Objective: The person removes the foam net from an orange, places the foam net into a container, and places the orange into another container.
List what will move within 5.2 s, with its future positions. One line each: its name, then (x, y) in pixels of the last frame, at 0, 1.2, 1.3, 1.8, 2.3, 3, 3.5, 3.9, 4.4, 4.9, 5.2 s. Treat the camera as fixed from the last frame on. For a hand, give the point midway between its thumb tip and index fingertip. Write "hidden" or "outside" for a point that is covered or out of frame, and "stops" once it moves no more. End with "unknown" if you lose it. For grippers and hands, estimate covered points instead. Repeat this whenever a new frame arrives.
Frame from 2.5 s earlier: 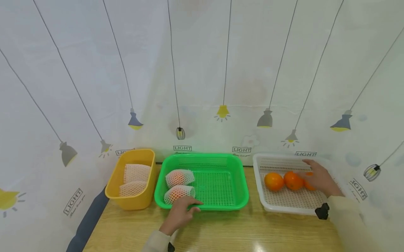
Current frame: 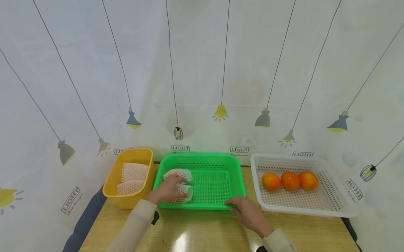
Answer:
orange: (178, 194) (178, 194) (179, 193) (185, 186) (192, 187) (206, 201) (216, 217) (220, 231) (219, 239) (221, 239) (221, 242)
white foam net: (183, 193) (184, 194) (185, 193) (188, 187) (194, 185) (207, 200) (217, 216) (221, 230) (220, 237) stops
left hand: (190, 186) (185, 190) (186, 190) (190, 184) (198, 182) (209, 194) (216, 208) (220, 220) (219, 226) stops
right hand: (227, 203) (228, 203) (228, 203) (228, 203) (228, 203) (228, 198) (227, 206) (224, 218) (222, 226) stops

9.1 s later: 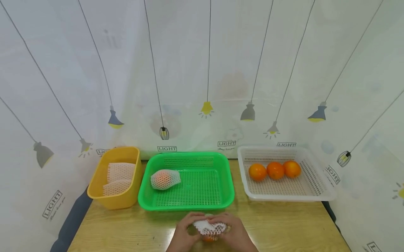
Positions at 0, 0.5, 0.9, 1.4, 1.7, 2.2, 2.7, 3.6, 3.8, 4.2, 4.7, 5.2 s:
white foam net: (210, 228) (209, 227) (208, 226) (204, 220) (197, 211) (178, 194) (152, 170) (116, 172) (114, 177) (117, 184) stops
left hand: (208, 220) (205, 219) (204, 217) (197, 212) (191, 204) (173, 185) (147, 159) (118, 160) (117, 166) (119, 172) (130, 160) (145, 159)

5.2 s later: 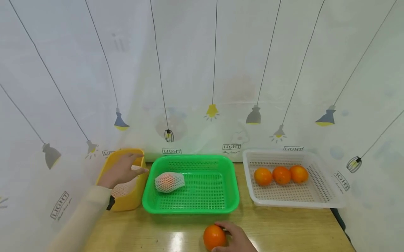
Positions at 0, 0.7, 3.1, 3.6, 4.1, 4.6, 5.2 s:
orange: (215, 237) (222, 222) (257, 191) (275, 197) stops
left hand: (149, 161) (176, 180) (189, 207) stops
right hand: (214, 230) (227, 212) (259, 188) (254, 180) (247, 174) (228, 189) (214, 207)

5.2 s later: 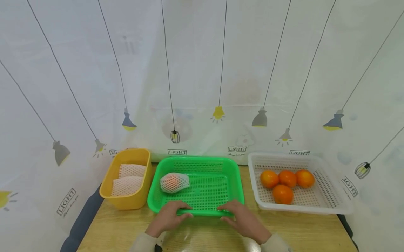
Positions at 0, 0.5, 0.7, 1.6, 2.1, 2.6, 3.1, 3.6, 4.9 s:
orange: (171, 183) (171, 183) (171, 183) (173, 183) (173, 184) (175, 183) (180, 179) (187, 186) (207, 224)
white foam net: (174, 183) (174, 183) (174, 183) (180, 182) (180, 184) (181, 182) (185, 178) (191, 185) (208, 222)
left hand: (194, 208) (191, 195) (189, 185) (183, 178) (181, 180) (184, 178) (187, 174) (194, 181) (207, 213)

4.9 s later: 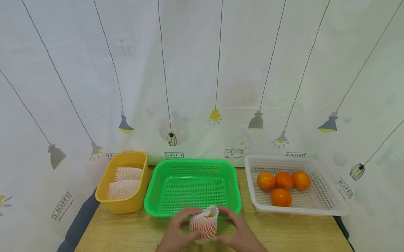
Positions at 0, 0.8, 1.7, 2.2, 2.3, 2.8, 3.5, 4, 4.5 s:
orange: (204, 226) (212, 243) (212, 243) (213, 242) (213, 242) (212, 242) (211, 242) (211, 244) (211, 246)
white foam net: (205, 224) (212, 241) (211, 241) (212, 240) (212, 240) (211, 239) (211, 238) (211, 240) (211, 242)
left hand: (204, 215) (209, 236) (210, 235) (210, 229) (210, 230) (212, 231) (209, 226) (210, 231) (209, 231)
right hand: (214, 216) (216, 233) (217, 230) (214, 230) (212, 231) (213, 231) (212, 227) (213, 232) (216, 231)

